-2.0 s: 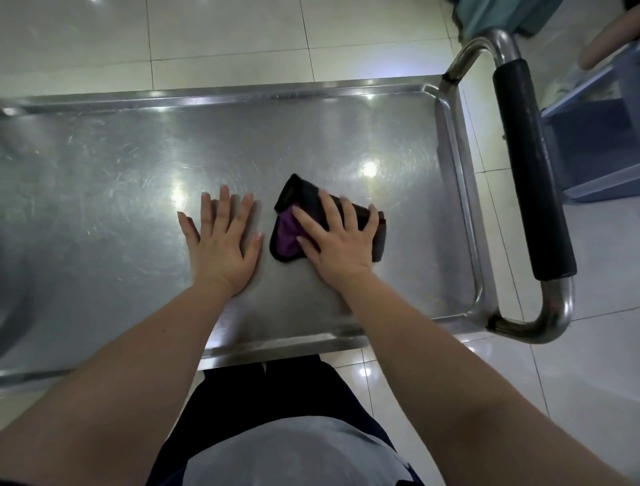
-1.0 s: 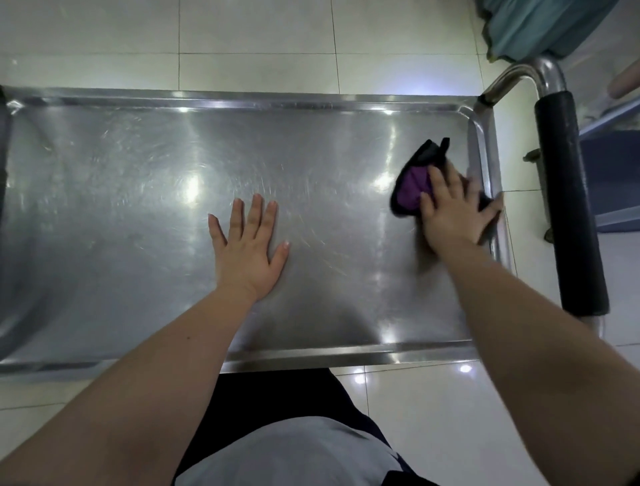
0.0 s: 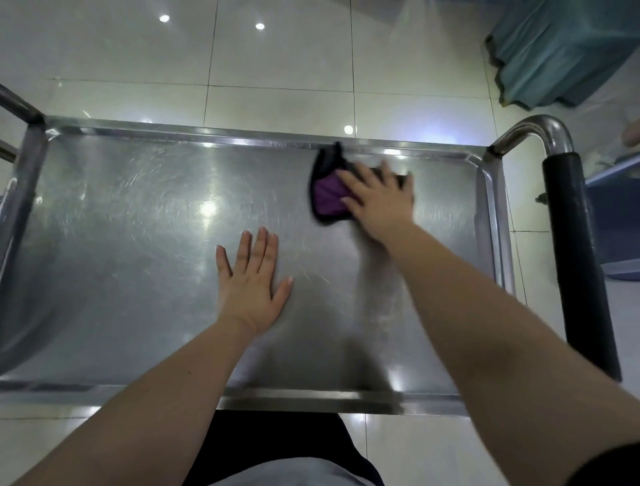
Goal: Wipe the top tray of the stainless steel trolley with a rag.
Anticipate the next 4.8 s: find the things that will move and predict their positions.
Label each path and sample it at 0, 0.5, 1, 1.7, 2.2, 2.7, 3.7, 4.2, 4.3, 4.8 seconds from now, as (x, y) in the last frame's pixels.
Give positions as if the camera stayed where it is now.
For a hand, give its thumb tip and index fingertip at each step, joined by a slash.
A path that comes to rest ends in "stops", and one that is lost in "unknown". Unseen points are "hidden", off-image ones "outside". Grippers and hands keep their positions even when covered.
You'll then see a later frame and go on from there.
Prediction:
purple and dark grey rag: (352, 186) (307, 181) (384, 176) (329, 177) (394, 177) (439, 168) (337, 244) (415, 250) (356, 253) (419, 287)
left hand: (288, 273)/(268, 233) (286, 274)/(267, 234) (288, 271)/(269, 232) (288, 273)/(269, 233) (292, 267)/(273, 227) (292, 266)/(273, 226) (289, 258)/(274, 220) (291, 255)/(277, 217) (285, 256)/(277, 217) (260, 259)/(270, 226)
right hand: (344, 195)/(342, 169) (299, 191)/(296, 169) (373, 182)/(376, 158) (316, 186)/(316, 164) (377, 172)/(385, 154) (434, 171)/(440, 153) (329, 249)/(333, 227) (407, 247)/(418, 228) (338, 259)/(344, 237) (408, 283)/(426, 264)

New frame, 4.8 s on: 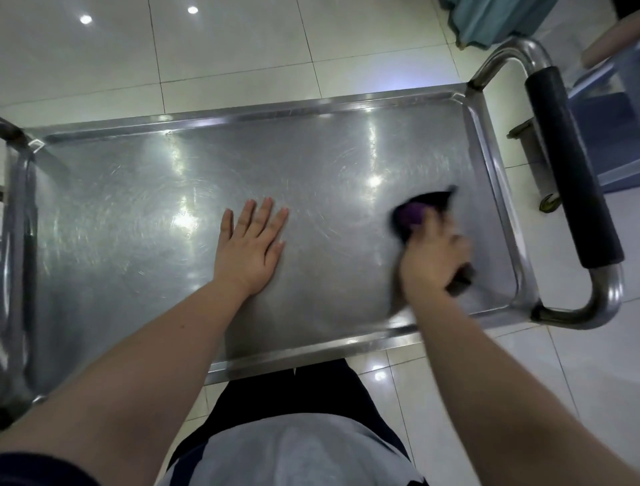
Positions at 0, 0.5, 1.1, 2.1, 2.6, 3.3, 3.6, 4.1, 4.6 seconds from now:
purple and dark grey rag: (430, 233) (484, 243) (447, 272) (270, 209) (272, 338) (279, 143) (422, 129) (376, 238) (369, 304)
left hand: (278, 238)/(279, 206) (272, 236)/(275, 205) (274, 240)/(276, 209) (191, 237)/(191, 209) (193, 236)/(191, 208) (240, 208)/(232, 178) (284, 204)/(274, 177) (302, 240)/(290, 212) (302, 241)/(291, 212)
right hand: (420, 231)/(432, 210) (471, 238)/(487, 222) (446, 268)/(458, 246) (257, 208)/(247, 185) (272, 354)/(241, 337) (275, 140)/(273, 122) (419, 127)/(423, 107) (385, 242)/(375, 217) (367, 312)/(343, 304)

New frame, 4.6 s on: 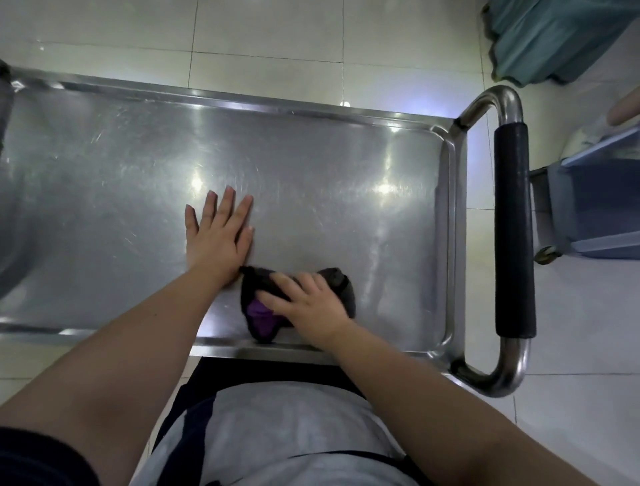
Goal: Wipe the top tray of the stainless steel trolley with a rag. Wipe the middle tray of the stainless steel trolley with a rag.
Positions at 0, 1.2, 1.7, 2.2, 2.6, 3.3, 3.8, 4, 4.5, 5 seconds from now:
purple and dark grey rag: (292, 301) (300, 322) (265, 326) (125, 448) (149, 460) (270, 365) (284, 316) (282, 322) (306, 232) (311, 248)
left hand: (245, 225)/(242, 194) (303, 340)/(289, 291) (249, 327)/(245, 302) (83, 454)/(93, 422) (112, 455)/(119, 435) (256, 349)/(257, 334) (271, 268)/(269, 249) (269, 255)/(268, 236) stops
right hand: (287, 308)/(266, 294) (309, 326)/(312, 289) (288, 323)/(287, 309) (151, 465)/(170, 428) (175, 478)/(184, 445) (288, 365)/(291, 354) (291, 311)/(295, 290) (276, 325)/(275, 303) (298, 236)/(297, 219) (304, 246)/(303, 229)

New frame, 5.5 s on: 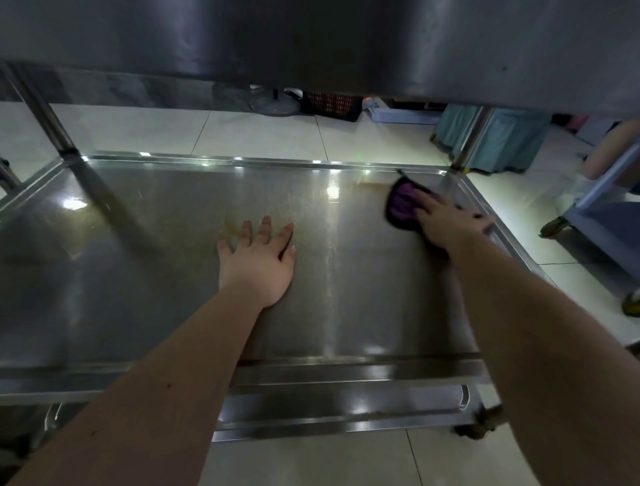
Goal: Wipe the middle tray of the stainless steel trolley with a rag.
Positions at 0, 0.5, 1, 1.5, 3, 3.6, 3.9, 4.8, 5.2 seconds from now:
purple and dark grey rag: (425, 206) (385, 215) (358, 246) (363, 286) (504, 313) (257, 334) (250, 289) (246, 266) (262, 234)
left hand: (290, 243)/(289, 219) (289, 244)/(285, 221) (284, 245)/(283, 221) (289, 247)/(285, 223) (292, 250)/(288, 229) (249, 267)/(255, 233) (298, 278)/(293, 250) (295, 254)/(295, 226) (307, 242)/(302, 217)
right hand: (423, 211)/(426, 191) (383, 218)/(376, 198) (373, 253)/(366, 226) (360, 301)/(350, 265) (505, 330)/(493, 291) (307, 261)/(304, 237) (334, 265)/(333, 239) stops

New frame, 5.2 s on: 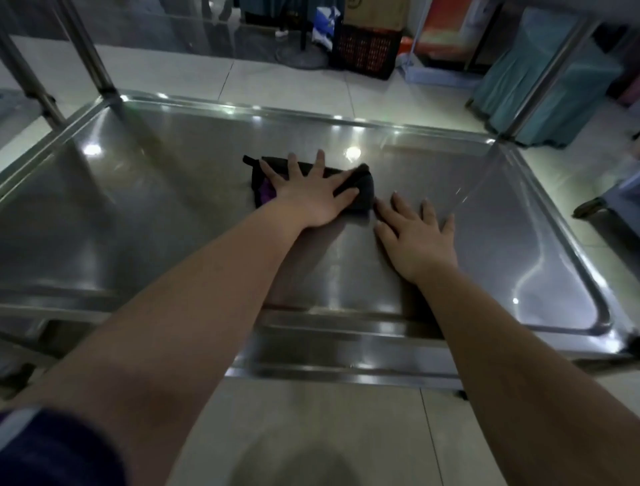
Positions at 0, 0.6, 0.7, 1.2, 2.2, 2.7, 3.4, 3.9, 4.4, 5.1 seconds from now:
purple and dark grey rag: (310, 186) (178, 260) (236, 270) (286, 273) (247, 161) (236, 171) (86, 261) (134, 190) (139, 175) (132, 140)
left hand: (356, 197)/(350, 172) (259, 265)/(244, 222) (311, 274)/(292, 230) (334, 268)/(320, 229) (286, 171)/(284, 149) (277, 165)/(274, 143) (135, 270)/(148, 227) (175, 187)/(178, 162) (170, 193)/(175, 164) (173, 146)/(170, 126)
right hand: (380, 220)/(379, 196) (379, 220)/(378, 198) (379, 221)/(379, 198) (380, 224)/(379, 201) (298, 207)/(307, 179) (297, 206)/(308, 177) (292, 200)/(298, 175) (203, 209)/(212, 180) (208, 208)/(213, 179) (208, 207)/(213, 179)

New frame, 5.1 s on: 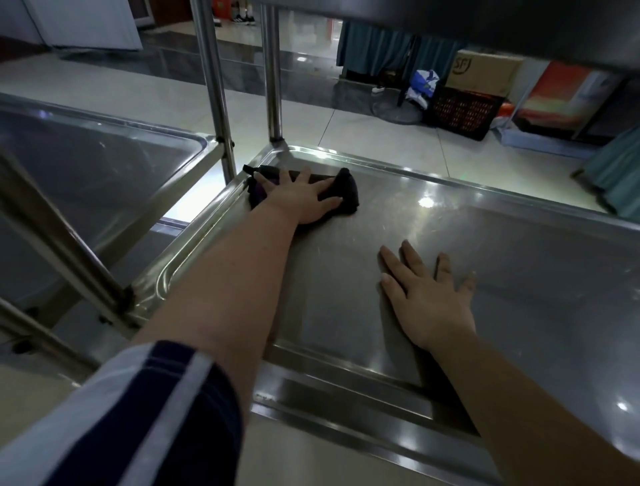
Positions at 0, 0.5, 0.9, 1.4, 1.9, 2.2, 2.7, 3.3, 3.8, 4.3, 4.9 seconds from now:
purple and dark grey rag: (302, 191) (239, 294) (216, 281) (434, 364) (286, 307) (566, 401) outside outside outside outside outside
left hand: (343, 204)/(336, 183) (310, 318)/(305, 274) (262, 301)/(257, 262) (502, 405)/(480, 345) (358, 323)/(338, 284) outside/(625, 391) (574, 363)/(558, 336) (537, 354)/(539, 323) (548, 358)/(545, 324) outside outside
right hand: (386, 275)/(387, 245) (386, 275)/(386, 247) (385, 273)/(383, 251) (540, 330)/(534, 296) (540, 323)/(528, 293) (623, 296)/(595, 285) outside outside outside outside outside

